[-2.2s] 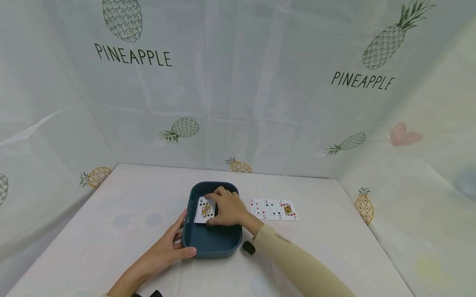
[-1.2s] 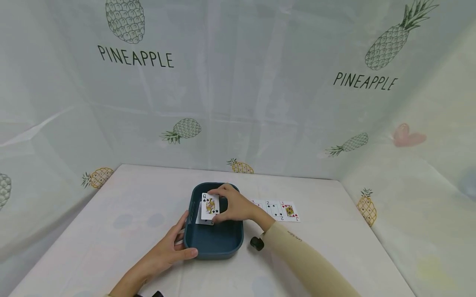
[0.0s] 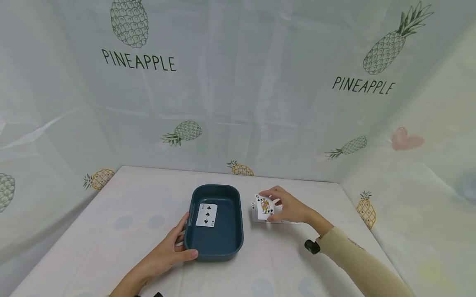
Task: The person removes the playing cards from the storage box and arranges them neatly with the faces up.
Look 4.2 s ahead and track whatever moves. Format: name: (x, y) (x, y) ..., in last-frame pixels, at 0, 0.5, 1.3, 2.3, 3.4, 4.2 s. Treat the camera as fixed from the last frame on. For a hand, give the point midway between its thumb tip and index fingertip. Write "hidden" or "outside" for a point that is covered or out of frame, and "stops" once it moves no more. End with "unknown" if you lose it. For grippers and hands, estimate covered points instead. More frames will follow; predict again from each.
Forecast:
queen of spades card: (266, 206) (291, 209) (306, 214) stops
right hand: (265, 210) (294, 212) (310, 218) (308, 218) (307, 216) (274, 198)

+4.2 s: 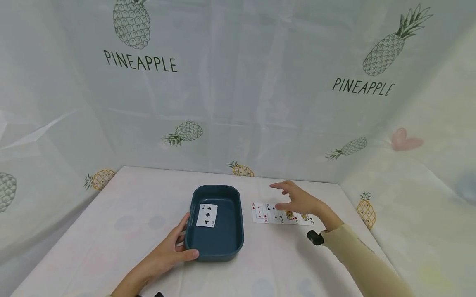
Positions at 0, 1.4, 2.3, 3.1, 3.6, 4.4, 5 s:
three of clubs card: (207, 215) (207, 215) (207, 214) (206, 215) (207, 216) (208, 210) (213, 206)
right hand: (274, 199) (209, 204) (204, 213) (206, 217) (206, 217) (206, 212) (212, 208)

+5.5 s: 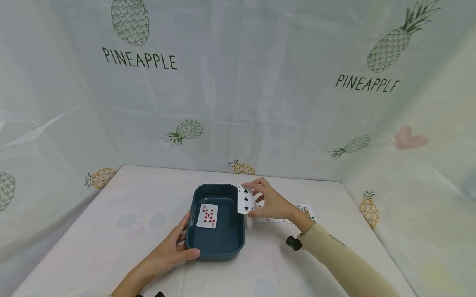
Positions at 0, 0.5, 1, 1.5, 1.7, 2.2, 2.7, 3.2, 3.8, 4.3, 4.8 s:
three of clubs card: (246, 200) (282, 211) (317, 211) (323, 216) (323, 216) (321, 215) stops
right hand: (246, 202) (286, 215) (320, 215) (327, 220) (326, 220) stops

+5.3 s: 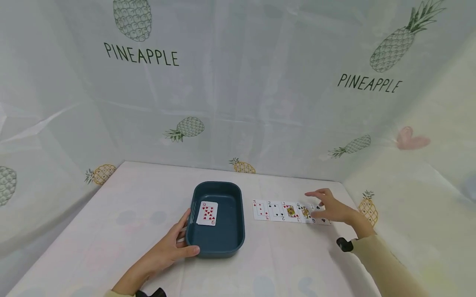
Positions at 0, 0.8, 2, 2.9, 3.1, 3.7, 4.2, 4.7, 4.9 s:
nine of hearts card: (207, 213) (207, 213) (207, 213) (207, 213) (207, 213) (209, 211) (209, 204) (232, 201) (249, 207)
right hand: (311, 207) (233, 199) (205, 211) (206, 216) (206, 215) (206, 213) (207, 206) (231, 203) (248, 210)

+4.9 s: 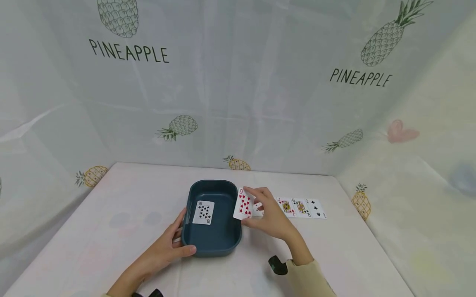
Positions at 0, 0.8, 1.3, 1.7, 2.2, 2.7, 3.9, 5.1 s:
nine of hearts card: (244, 205) (264, 223) (263, 228) stops
right hand: (244, 208) (266, 227) (265, 231) (264, 233) stops

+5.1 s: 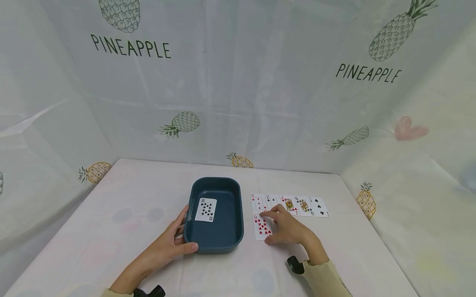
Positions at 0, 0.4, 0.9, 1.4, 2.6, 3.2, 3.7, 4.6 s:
ten of spades card: (206, 210) (206, 210) (206, 210) (206, 210) (205, 210) (205, 210) (206, 209) (219, 212)
right hand: (265, 231) (263, 225) (243, 210) (215, 205) (202, 212) (202, 212) (203, 211) (215, 214)

